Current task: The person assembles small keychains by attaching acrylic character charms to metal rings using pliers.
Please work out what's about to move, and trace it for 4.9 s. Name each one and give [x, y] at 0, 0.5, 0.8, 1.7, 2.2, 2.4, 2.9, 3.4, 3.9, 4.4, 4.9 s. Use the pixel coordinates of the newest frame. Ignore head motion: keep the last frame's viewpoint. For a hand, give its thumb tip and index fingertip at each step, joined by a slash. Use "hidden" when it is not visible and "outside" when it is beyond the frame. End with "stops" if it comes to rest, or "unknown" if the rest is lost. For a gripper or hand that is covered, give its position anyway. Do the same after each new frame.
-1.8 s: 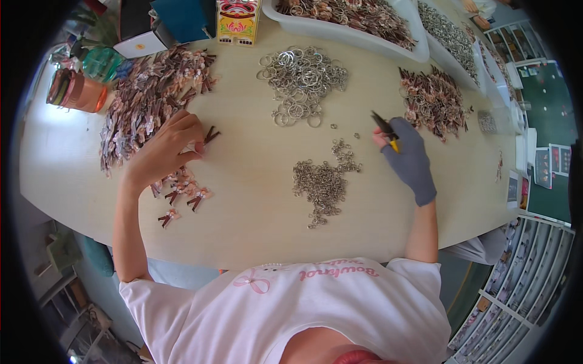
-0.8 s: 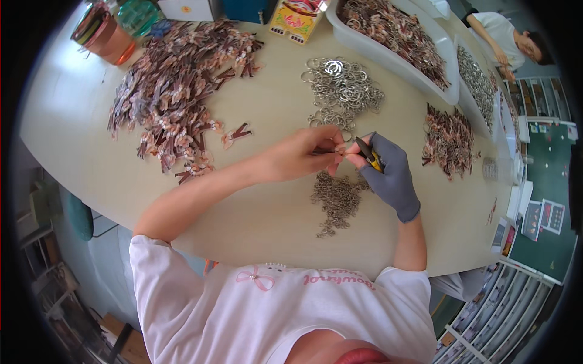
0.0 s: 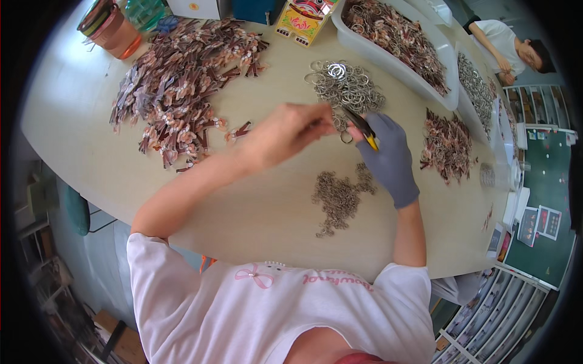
yellow-handled pliers: [363, 128] [366, 114] [375, 110] [368, 128] [341, 132] [340, 135] [343, 140] [339, 143] [339, 140] [338, 145] [431, 148]
acrylic character charm: [321, 123] [320, 116] [325, 125] [314, 118] [305, 112] [308, 118] [311, 128] [311, 131] [312, 128] [313, 132] [404, 126]
metal key ring: hidden [357, 114] [351, 116] [320, 128] [322, 127] [317, 131] hidden hidden hidden hidden hidden
left hand: [326, 133]/[322, 129] [324, 125]/[321, 119] [328, 133]/[325, 127] [324, 124]/[322, 115] [319, 126]/[319, 114] [317, 130]/[317, 118] [317, 133]/[316, 120] [317, 136]/[315, 123] [317, 133]/[316, 122] [319, 140]/[318, 125] [269, 131]/[276, 96]
right hand: [348, 135]/[357, 126] [352, 118]/[360, 114] [360, 117]/[362, 117] [358, 136]/[367, 130] [343, 145]/[353, 137] [342, 148]/[352, 138] [348, 154]/[356, 142] [343, 154]/[354, 148] [345, 150]/[354, 146] [345, 156]/[348, 143] [422, 149]/[430, 138]

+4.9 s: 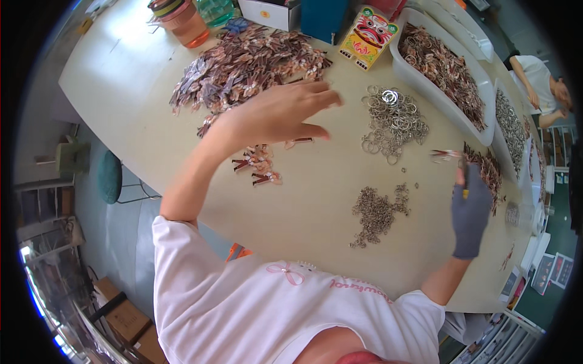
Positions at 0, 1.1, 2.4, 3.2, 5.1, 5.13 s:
yellow-handled pliers: [465, 177] [408, 202] [426, 209] [417, 180] [393, 144] [391, 142]
acrylic character charm: hidden hidden [386, 152] [391, 172] [358, 111] [358, 114]
left hand: [325, 139]/[335, 109] [218, 128]/[217, 117] [384, 156]/[380, 149] [396, 181]/[394, 177] [367, 118]/[365, 113] [367, 120]/[365, 115]
right hand: [457, 177]/[465, 169] [401, 204]/[410, 196] [411, 210]/[417, 203] [403, 178]/[412, 165] [389, 150]/[399, 140] [388, 149]/[397, 139]

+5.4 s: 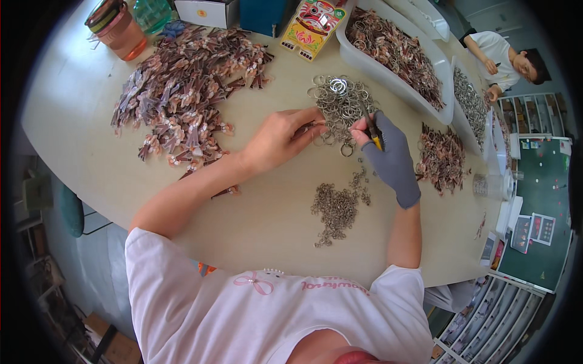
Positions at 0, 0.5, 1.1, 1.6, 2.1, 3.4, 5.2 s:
yellow-handled pliers: [373, 129] [379, 125] [382, 127] [381, 136] [354, 147] [348, 153] [381, 166]
acrylic character charm: [311, 126] [322, 142] [325, 143] [322, 137] [310, 126] [324, 141] hidden
metal key ring: [356, 127] [352, 133] [356, 133] [351, 141] [317, 148] hidden hidden
left hand: [321, 131]/[318, 125] [331, 150]/[330, 143] [333, 150]/[334, 143] [334, 146]/[336, 141] [317, 138]/[326, 129] [324, 153]/[331, 135] [356, 175]/[357, 175]
right hand: [353, 137]/[357, 132] [360, 133]/[361, 131] [363, 136]/[365, 133] [363, 141]/[366, 136] [354, 160]/[361, 143] [343, 165]/[353, 158] [361, 165]/[360, 165]

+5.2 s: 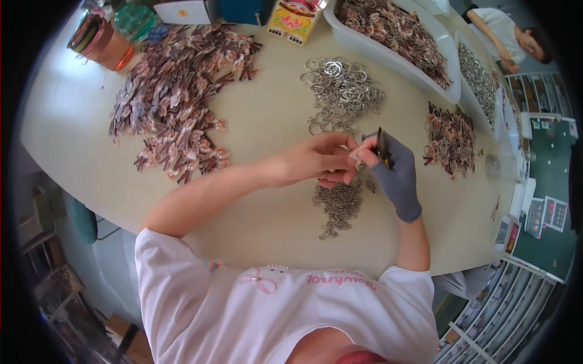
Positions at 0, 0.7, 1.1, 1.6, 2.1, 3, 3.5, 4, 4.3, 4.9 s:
yellow-handled pliers: [383, 150] [384, 158] [384, 172] [379, 186] [342, 111] [372, 111] [375, 113] [361, 136] [344, 134] [330, 141]
acrylic character charm: [350, 157] [352, 164] [353, 165] [334, 181] [321, 135] [321, 131] [321, 130] [304, 115] [297, 120] [298, 126]
metal key ring: hidden hidden hidden hidden hidden [352, 120] [353, 122] [314, 129] [318, 131] hidden
left hand: [356, 162]/[358, 162] [356, 169]/[357, 168] [360, 166]/[352, 177] [343, 186]/[341, 188] [330, 140]/[330, 143] [330, 138]/[332, 136] [329, 135]/[332, 134] [308, 122]/[310, 114] [305, 127]/[309, 120] [308, 134]/[308, 128]
right hand: [361, 151]/[361, 151] [361, 161]/[363, 159] [361, 172]/[366, 162] [353, 186]/[355, 178] [342, 118]/[348, 106] [359, 118]/[361, 115] [362, 122]/[364, 118] [363, 163]/[362, 130] [346, 161]/[354, 132] [343, 158]/[346, 145]

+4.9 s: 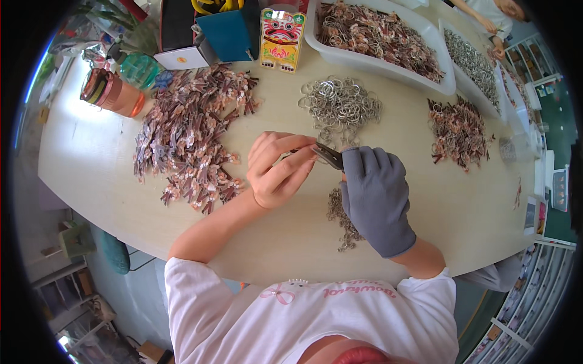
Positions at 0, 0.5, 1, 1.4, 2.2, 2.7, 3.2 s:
yellow-handled pliers: [333, 158] [336, 160] [346, 165] [346, 168] [342, 170] [472, 152] [395, 163]
acrylic character charm: [300, 149] [309, 150] [315, 152] [317, 156] [313, 159] hidden hidden
left hand: [311, 155]/[309, 150] [312, 157]/[313, 148] [317, 160]/[318, 153] [317, 162]/[318, 153] [318, 163]/[319, 156] [222, 154]/[207, 152] [186, 159]/[180, 159]
right hand: [349, 172]/[348, 160] [350, 169]/[352, 160] [354, 179]/[361, 168] [354, 182]/[361, 173] [351, 182]/[359, 176] [461, 152]/[472, 145] [391, 172]/[400, 164]

